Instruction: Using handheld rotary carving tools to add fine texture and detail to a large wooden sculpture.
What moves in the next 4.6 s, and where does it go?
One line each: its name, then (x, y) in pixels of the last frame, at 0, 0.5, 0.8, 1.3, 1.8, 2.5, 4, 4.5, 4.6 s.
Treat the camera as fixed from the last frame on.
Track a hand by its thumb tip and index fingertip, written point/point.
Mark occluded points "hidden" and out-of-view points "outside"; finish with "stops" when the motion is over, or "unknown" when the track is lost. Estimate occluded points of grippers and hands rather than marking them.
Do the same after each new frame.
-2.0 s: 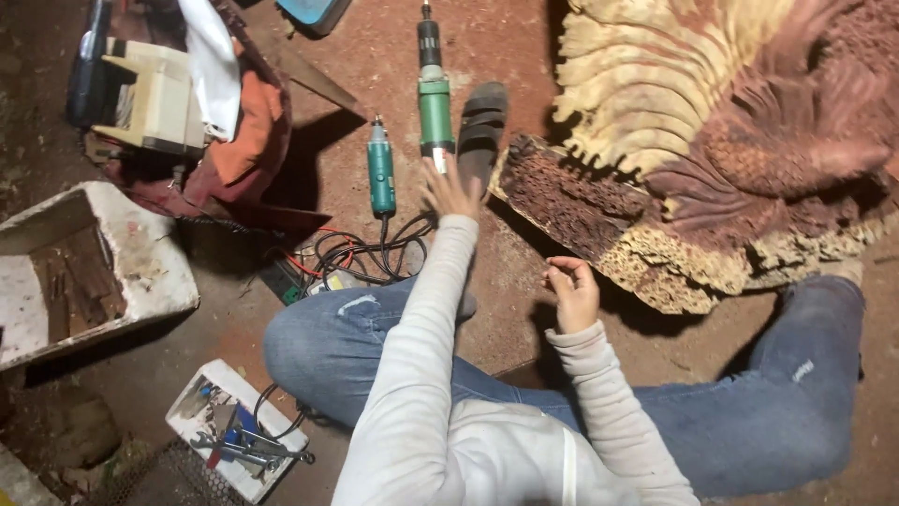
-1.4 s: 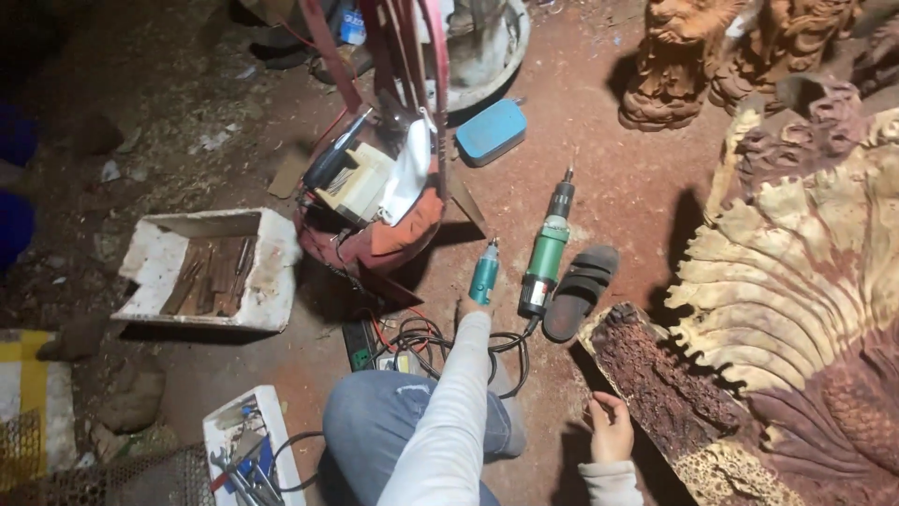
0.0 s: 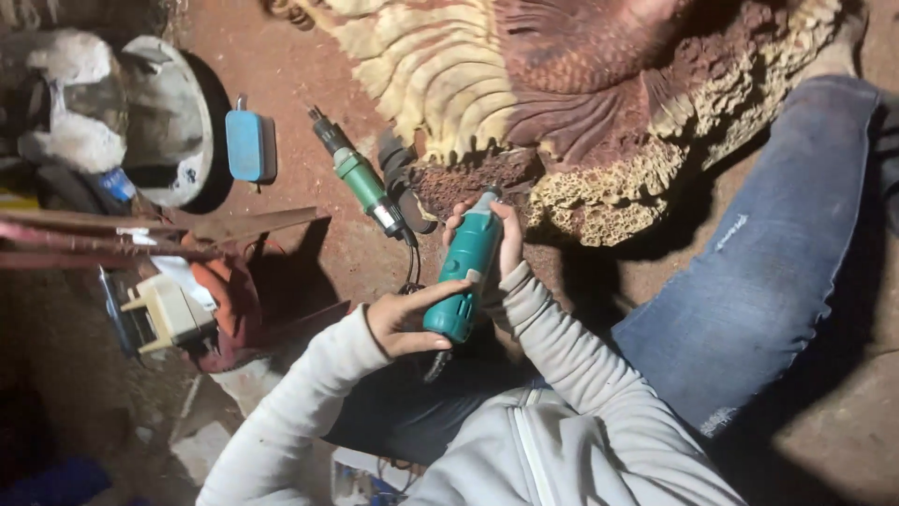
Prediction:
teal rotary tool: (465, 270) (459, 248) (456, 230) (460, 216) (461, 218) (459, 218) (455, 205) stops
left hand: (446, 349)/(460, 285) (409, 317)/(426, 219) (462, 274)/(454, 214) (466, 252)/(457, 198) (464, 258)/(458, 200) (467, 248)/(457, 200) (458, 240)/(450, 190) stops
right hand: (495, 202)/(474, 200) (501, 198)/(483, 204) (498, 190)/(477, 199) (502, 180)/(490, 191) (501, 176)/(490, 189) (493, 181)/(478, 193) (485, 170)/(475, 180) stops

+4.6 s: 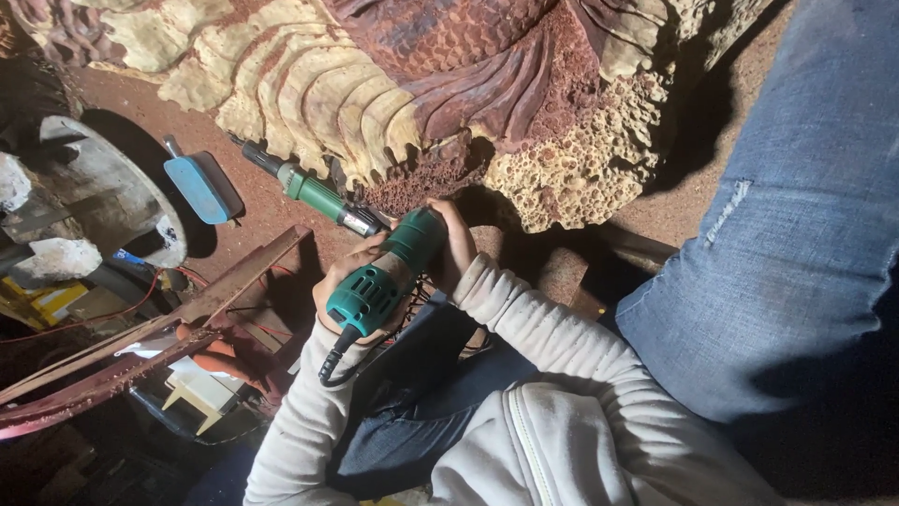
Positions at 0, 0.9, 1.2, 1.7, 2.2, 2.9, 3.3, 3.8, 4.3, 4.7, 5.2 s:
teal rotary tool: (389, 268) (390, 266) (395, 268) (403, 265) (411, 258) (407, 280) (415, 272) (418, 274) (421, 289) (401, 328) (412, 291)
left hand: (412, 302)/(377, 255) (414, 298)/(377, 253) (422, 301)/(384, 254) (407, 319)/(388, 254) (394, 258)/(403, 234) (407, 323)/(392, 275) (410, 325)/(404, 263) (411, 343)/(407, 268) (438, 332)/(408, 282) (423, 366)/(391, 334) (421, 330)/(401, 299)
right hand: (417, 199)/(413, 213) (418, 191)/(419, 204) (423, 192)/(422, 204) (425, 191)/(426, 204) (426, 186)/(428, 192) (437, 204)/(432, 206) (443, 200)/(428, 200) (441, 203)/(431, 204) (433, 216)/(427, 215) (418, 233)/(420, 244) (439, 195)/(440, 202)

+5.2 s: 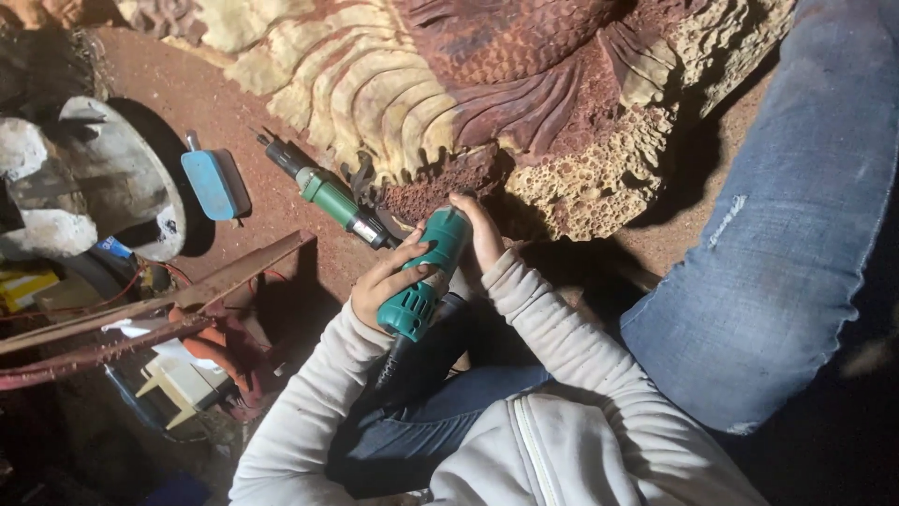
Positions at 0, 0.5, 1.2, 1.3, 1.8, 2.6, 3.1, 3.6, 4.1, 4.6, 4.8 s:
teal rotary tool: (427, 270) (428, 270) (417, 352) (414, 349) (416, 357) (422, 367) (337, 292) (341, 278) (369, 272) (360, 293) (345, 295)
left hand: (438, 302)/(426, 268) (435, 290)/(427, 267) (421, 376)/(432, 376) (412, 384)/(434, 373) (429, 436)/(434, 400) (470, 368)/(454, 312) (382, 280)/(364, 271) (373, 269)/(356, 264) (395, 266)/(377, 265) (389, 283)/(370, 287) (372, 288)/(347, 283)
right hand: (458, 188)/(456, 196) (460, 193)/(458, 201) (434, 256)/(411, 276) (434, 255)/(414, 275) (433, 255)/(421, 272) (426, 300)/(424, 301) (425, 296)/(424, 275) (449, 277)/(449, 264) (459, 265)/(460, 254) (454, 275)/(453, 266) (459, 277)/(455, 264)

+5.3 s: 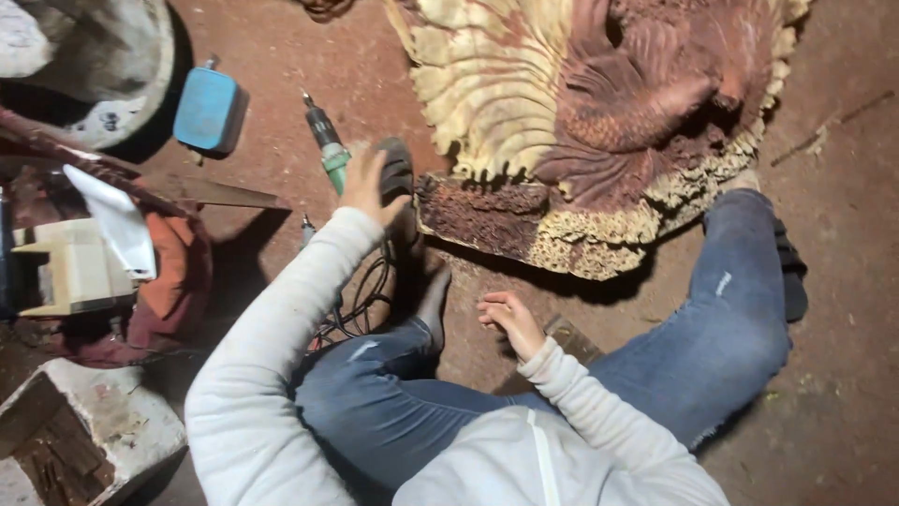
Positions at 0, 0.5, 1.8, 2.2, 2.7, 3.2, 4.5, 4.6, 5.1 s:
left hand: (410, 198)/(384, 150) (544, 250)/(547, 201) (527, 286)/(548, 253) (511, 279)/(529, 255) (497, 243)/(480, 203) stops
right hand: (491, 309)/(488, 297) (476, 314)/(474, 302) (475, 311)/(470, 303) (477, 310)/(472, 302) (477, 311)/(473, 304) (475, 313)/(470, 307) stops

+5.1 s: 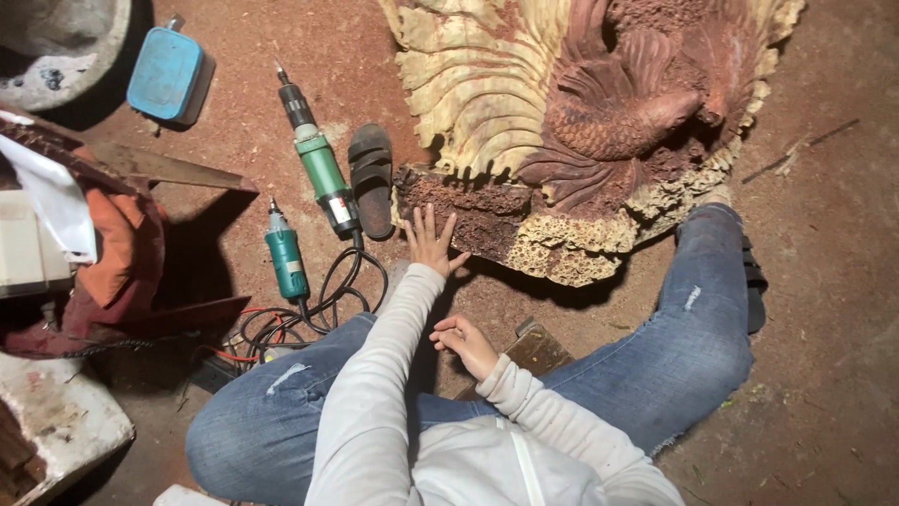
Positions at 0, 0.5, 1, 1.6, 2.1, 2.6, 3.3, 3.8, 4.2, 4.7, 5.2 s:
left hand: (471, 255)/(457, 213) (474, 253)/(459, 212) (473, 250)/(457, 210) (475, 250)/(459, 210) (476, 252)/(461, 212) (476, 251)/(460, 212) (478, 249)/(462, 210) (478, 251)/(461, 211) (413, 263)/(423, 248) outside (4, 313)/outside
right hand: (442, 335)/(436, 326) (442, 334)/(436, 326) (441, 332)/(436, 323) (447, 329)/(442, 321) (449, 330)/(444, 322) (449, 330)/(444, 324) (450, 328)/(446, 321) (451, 326)/(447, 319) (453, 316)/(449, 309) (472, 307)/(465, 305) (441, 298)/(434, 290)

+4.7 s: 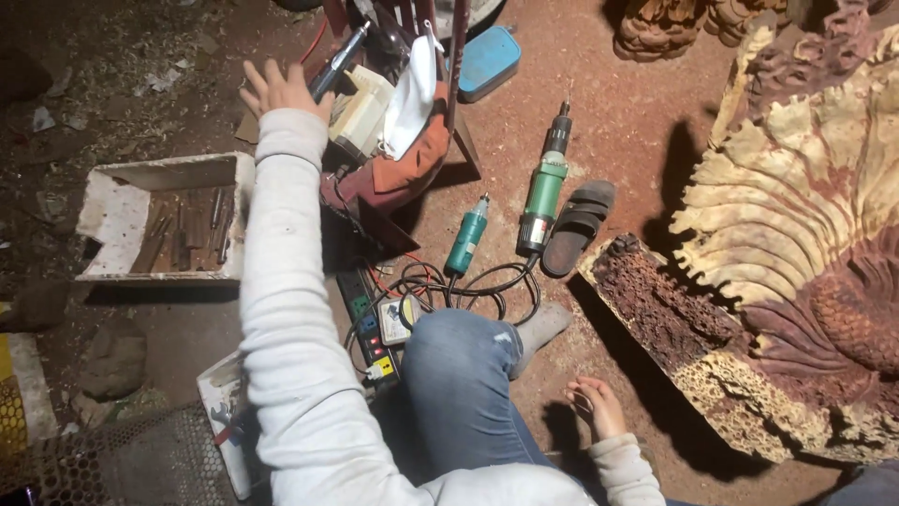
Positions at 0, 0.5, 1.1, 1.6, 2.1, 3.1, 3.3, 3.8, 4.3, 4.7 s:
black micromotor handpiece: (334, 66) (350, 106) (708, 477) (671, 396) (609, 364) (580, 370) (578, 370) (596, 384) (607, 374) (605, 380)
sanding disc bit: hidden hidden (825, 499) (748, 411) (639, 343) hidden hidden hidden hidden hidden
thin metal carving bit: hidden hidden hidden hidden hidden hidden hidden (324, 179) (468, 264) (638, 363)
left hand: (325, 95)/(296, 72) (347, 137)/(327, 119) (744, 503)/outside (624, 394)/(622, 382) (620, 360)/(628, 346) (289, 104)/(289, 102) (324, 177)/(319, 169) (317, 190)/(311, 186) (626, 351)/(628, 349) (638, 353)/(635, 350)
right hand: (587, 386)/(579, 378) (588, 361)/(582, 349) (674, 462)/(668, 473) (640, 374)/(625, 402) (585, 362)/(578, 341) (558, 353)/(563, 371) (556, 352)/(568, 371) (568, 359)/(584, 381) (576, 375)/(583, 386) (573, 371)/(580, 390)

